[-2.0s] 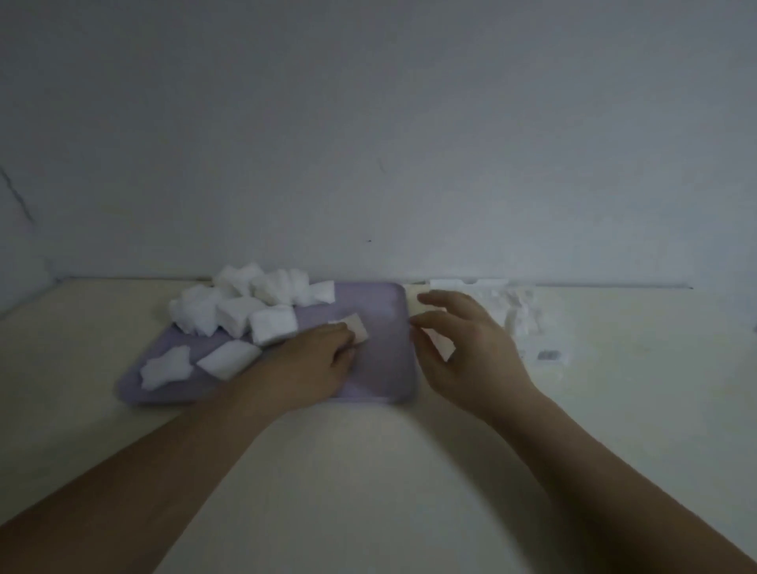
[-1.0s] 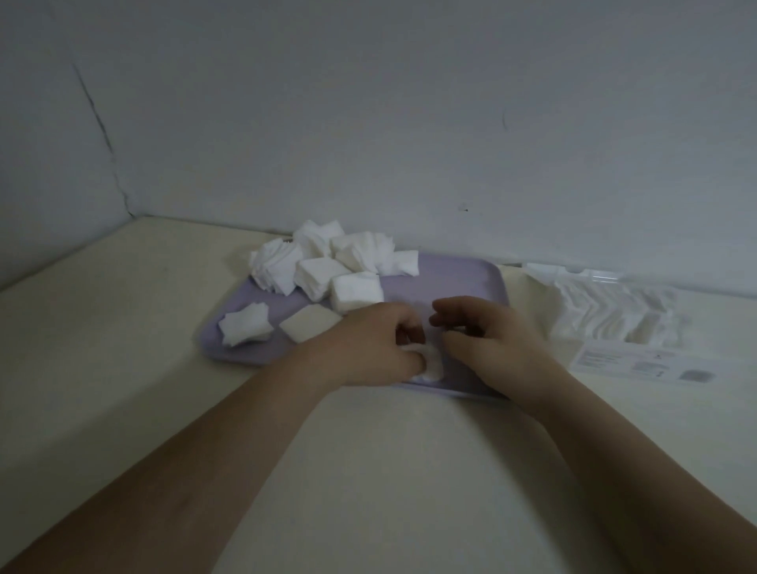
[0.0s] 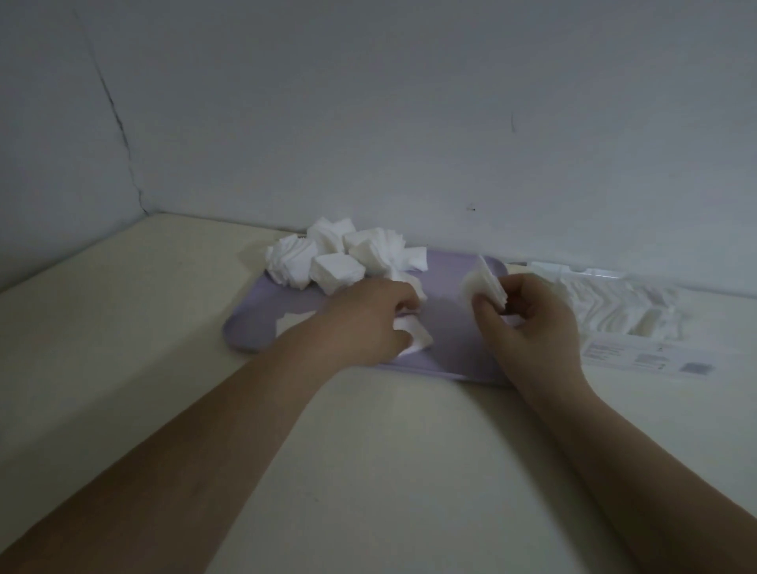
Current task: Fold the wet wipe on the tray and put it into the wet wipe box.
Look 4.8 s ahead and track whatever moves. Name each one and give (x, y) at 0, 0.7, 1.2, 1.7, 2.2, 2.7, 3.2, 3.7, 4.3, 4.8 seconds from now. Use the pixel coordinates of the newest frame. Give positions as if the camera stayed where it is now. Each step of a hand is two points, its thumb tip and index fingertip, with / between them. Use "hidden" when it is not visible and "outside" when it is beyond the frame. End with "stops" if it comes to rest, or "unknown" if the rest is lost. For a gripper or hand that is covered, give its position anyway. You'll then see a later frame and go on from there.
white folded wipe stack: (484, 285) (461, 304) (454, 315) (451, 323) (451, 323) (468, 312) (465, 312) (456, 319) (475, 297) (458, 326)
flat white square wipe: (412, 335) (440, 330) (439, 330) hidden hidden hidden hidden hidden hidden hidden
star-shaped white wipe: (292, 323) (292, 323) (292, 323) (292, 323) (368, 333) (444, 343) (452, 332) (450, 334) (461, 327) hidden
left hand: (409, 331)/(411, 312) (434, 331)/(439, 305) (437, 331)/(431, 279) (432, 327)/(432, 310) (362, 329)/(353, 321) (434, 359)/(422, 334) (442, 329)/(451, 317) (447, 335)/(436, 315) (430, 309)/(418, 307) (433, 316)/(428, 313)
right hand: (483, 301)/(489, 305) (464, 315)/(468, 313) (465, 325)/(458, 322) (460, 322)/(467, 321) (463, 327)/(463, 322) (478, 315)/(479, 315) (465, 320)/(470, 317) (458, 337)/(455, 320) (487, 303)/(485, 302) (469, 307)/(463, 317)

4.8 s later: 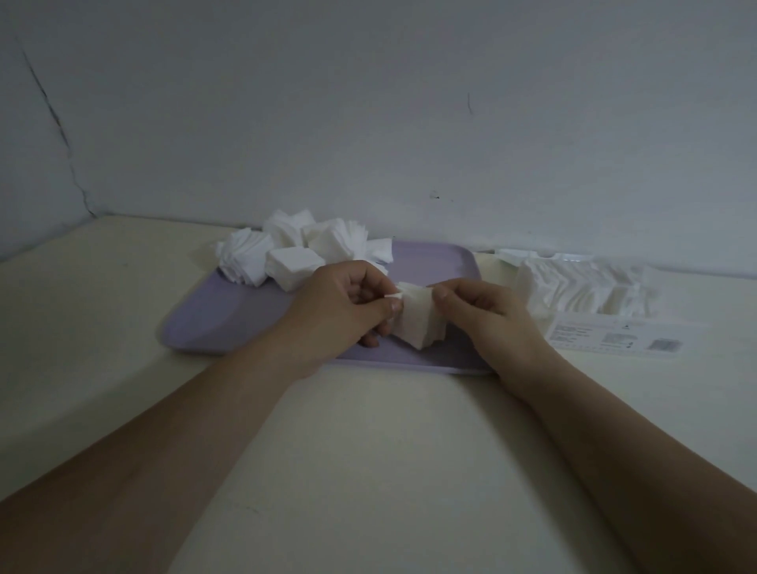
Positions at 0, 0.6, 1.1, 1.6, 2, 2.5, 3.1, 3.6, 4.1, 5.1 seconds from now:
white folded wipe stack: (420, 314) (428, 296) (431, 298) (432, 281) (420, 302) (431, 299) (435, 295) (418, 308) (420, 306) (608, 241)
thick white wipe stack: (378, 279) (386, 288) (380, 291) (418, 314) (410, 311) hidden hidden hidden hidden hidden
white square wipe: hidden hidden hidden hidden hidden (365, 306) (410, 318) (408, 307) hidden hidden
left hand: (393, 304)/(388, 301) (387, 300)/(374, 298) (378, 305)/(368, 287) (408, 312)/(406, 297) (406, 307)/(399, 293) (368, 316)/(361, 299) (413, 320)/(423, 303) (414, 319)/(411, 290) (415, 329)/(417, 308) (589, 248)/(595, 243)
right hand: (430, 292)/(425, 304) (436, 308)/(434, 270) (440, 305)/(434, 281) (437, 303)/(434, 292) (427, 309)/(421, 292) (436, 304)/(441, 299) (426, 314)/(424, 298) (409, 323)/(418, 299) (437, 326)/(419, 277) (616, 244)/(610, 251)

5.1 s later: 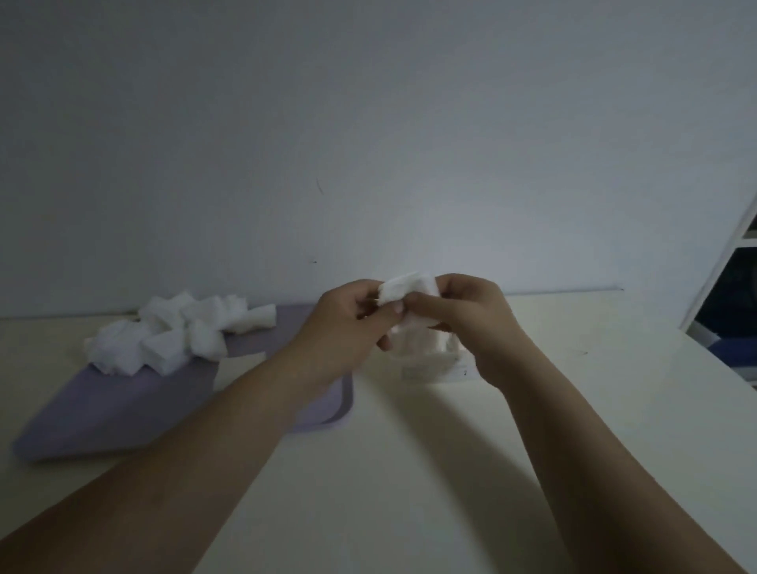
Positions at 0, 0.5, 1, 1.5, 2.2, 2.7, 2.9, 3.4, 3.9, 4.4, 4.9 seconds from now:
white folded wipe stack: (409, 298) (521, 288) (482, 303) (470, 309) hidden hidden hidden hidden hidden hidden hidden
white folded wipe stack: (240, 370) (240, 370) (240, 370) (240, 370) (240, 370) (235, 373) (231, 373) (254, 337) (241, 340) (226, 353) (230, 365)
small white folded wipe: (207, 341) (207, 341) (207, 341) (207, 341) (207, 341) (207, 341) (216, 347) (219, 348) (248, 366) (239, 358) hidden
left hand: (398, 304)/(403, 300) (475, 330)/(506, 323) (461, 327)/(444, 339) (458, 330)/(449, 342) (356, 343)/(369, 341) (195, 372)/(214, 363) (205, 335)/(188, 344) (208, 353)/(200, 336) (229, 371)/(220, 350) (226, 365)/(214, 335) (212, 340)/(222, 352)
right hand: (410, 302)/(414, 305) (514, 287)/(523, 299) (484, 307)/(483, 304) (478, 312)/(479, 311) (386, 319)/(383, 316) (234, 371)/(258, 359) (225, 375)/(247, 374) (251, 347)/(266, 328) (261, 356)/(246, 340) (230, 371)/(233, 343) (254, 369)/(223, 330)

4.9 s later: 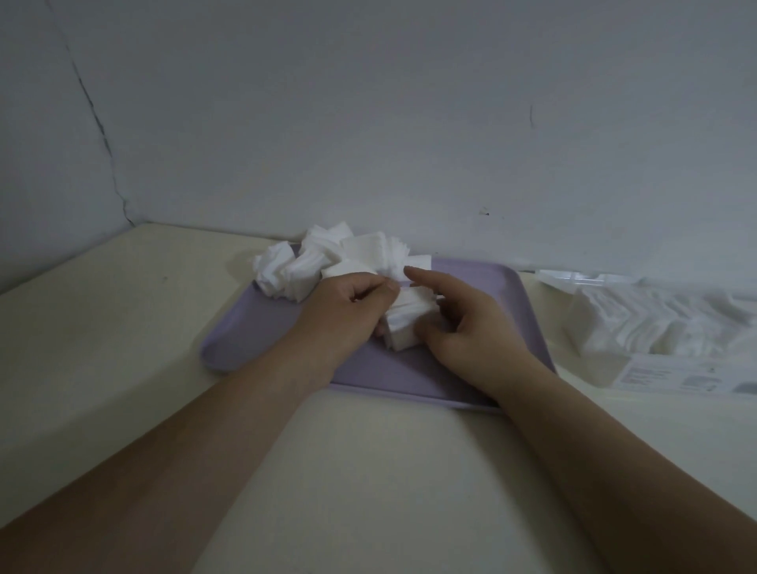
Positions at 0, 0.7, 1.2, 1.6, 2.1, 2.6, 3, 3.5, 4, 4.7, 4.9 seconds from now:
white folded wipe stack: (409, 316) (425, 304) (429, 303) (440, 297) (425, 292) (416, 310) (417, 308) (418, 307) (420, 289) (550, 278) (628, 290)
square white wipe stack: hidden (374, 290) (371, 298) (376, 298) (404, 318) (412, 322) hidden hidden hidden hidden hidden
left hand: (391, 283)/(398, 299) (364, 288)/(363, 297) (388, 307)/(363, 296) (377, 315)/(366, 263) (393, 337)/(400, 273) (395, 332)/(397, 279) (416, 337)/(400, 274) (420, 338)/(421, 301) (399, 314)/(408, 275) (573, 321)/(551, 278) (632, 344)/(614, 245)
right hand: (430, 326)/(407, 274) (433, 309)/(427, 276) (434, 306)/(436, 271) (444, 300)/(452, 268) (432, 310)/(436, 279) (443, 313)/(436, 279) (427, 333)/(419, 277) (429, 345)/(416, 268) (427, 324)/(428, 275) (527, 300)/(529, 302) (638, 283)/(641, 305)

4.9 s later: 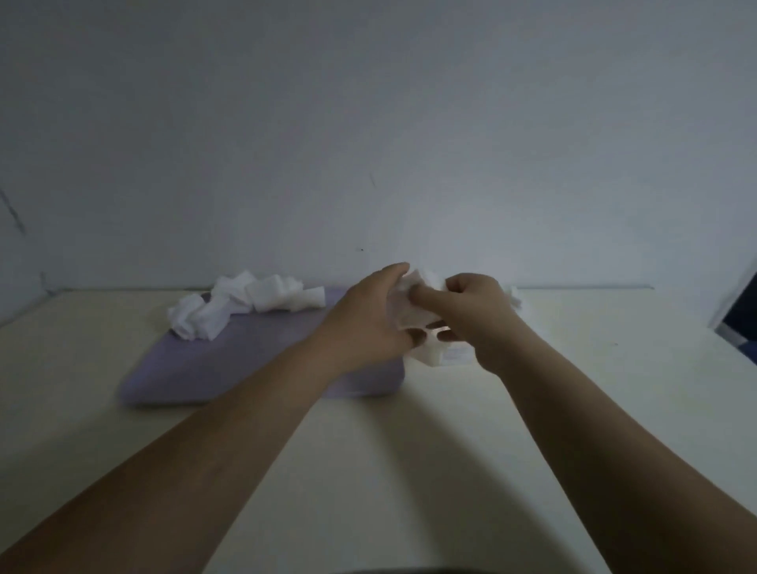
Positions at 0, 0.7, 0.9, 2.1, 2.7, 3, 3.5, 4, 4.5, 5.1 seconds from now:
white folded wipe stack: (416, 298) (455, 306) (448, 310) hidden hidden hidden hidden hidden hidden hidden
fanned white wipe pile: (199, 317) (199, 317) (199, 317) hidden (262, 314) (292, 323) (291, 325) (307, 316) (334, 347) (330, 342)
white folded wipe bundle: hidden hidden hidden hidden (282, 301) (312, 304) (346, 290) (347, 332) (342, 326) (333, 335)
left hand: (423, 332)/(411, 270) (432, 327)/(437, 314) (432, 329)/(436, 313) (262, 307)/(266, 295) (262, 330)/(262, 300) (294, 340)/(293, 309) (298, 315)/(285, 303) (304, 326)/(302, 317) (323, 358)/(324, 336) (322, 347)/(311, 328)
right hand: (415, 293)/(430, 306) (462, 324)/(469, 307) (436, 331)/(450, 314) (305, 318)/(296, 311) (282, 320)/(274, 287) (306, 314)/(294, 305) (352, 296)/(336, 269) (355, 336)/(341, 313) (357, 336)/(339, 321) (334, 355)/(329, 323)

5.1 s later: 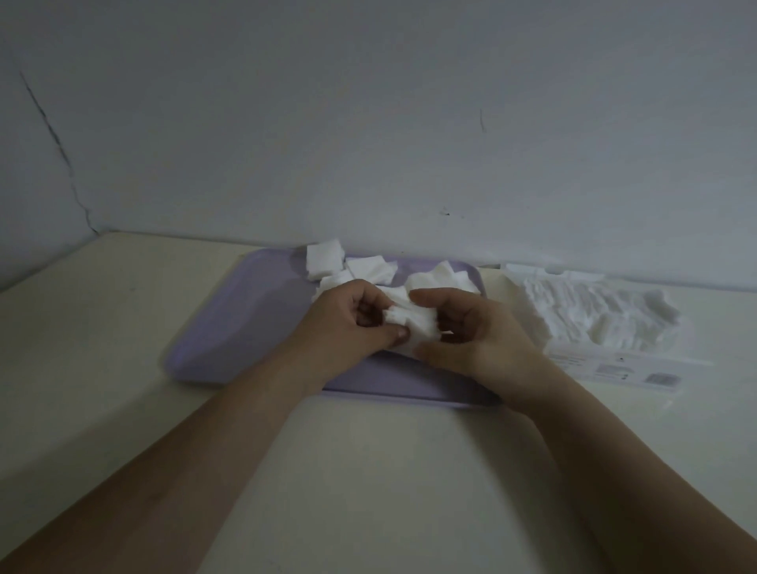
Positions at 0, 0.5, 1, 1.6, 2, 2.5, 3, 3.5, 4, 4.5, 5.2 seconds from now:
white folded wipe bundle: (420, 322) (420, 319) (421, 319) (436, 317) (437, 313) (438, 310) (425, 307) (412, 325) (429, 316) (441, 307) (439, 310)
white square wipe: (394, 295) (394, 295) (394, 295) (394, 295) (387, 295) (383, 296) (407, 331) (404, 332) hidden hidden hidden
left hand: (405, 335)/(391, 310) (406, 334)/(411, 323) (405, 332)/(420, 312) (379, 338)/(384, 327) (375, 330)/(378, 307) (376, 308)/(379, 277) (401, 334)/(398, 316) (400, 333)/(390, 318) (350, 320)/(347, 307) (377, 323)/(383, 299) (370, 296)/(371, 278)
right hand: (420, 348)/(416, 306) (437, 353)/(415, 285) (440, 351)/(426, 280) (442, 324)/(433, 288) (443, 321)/(452, 279) (444, 317)/(452, 279) (437, 326)/(434, 296) (427, 336)/(421, 302) (434, 325)/(436, 291) (446, 319)/(448, 283) (443, 318)/(447, 283)

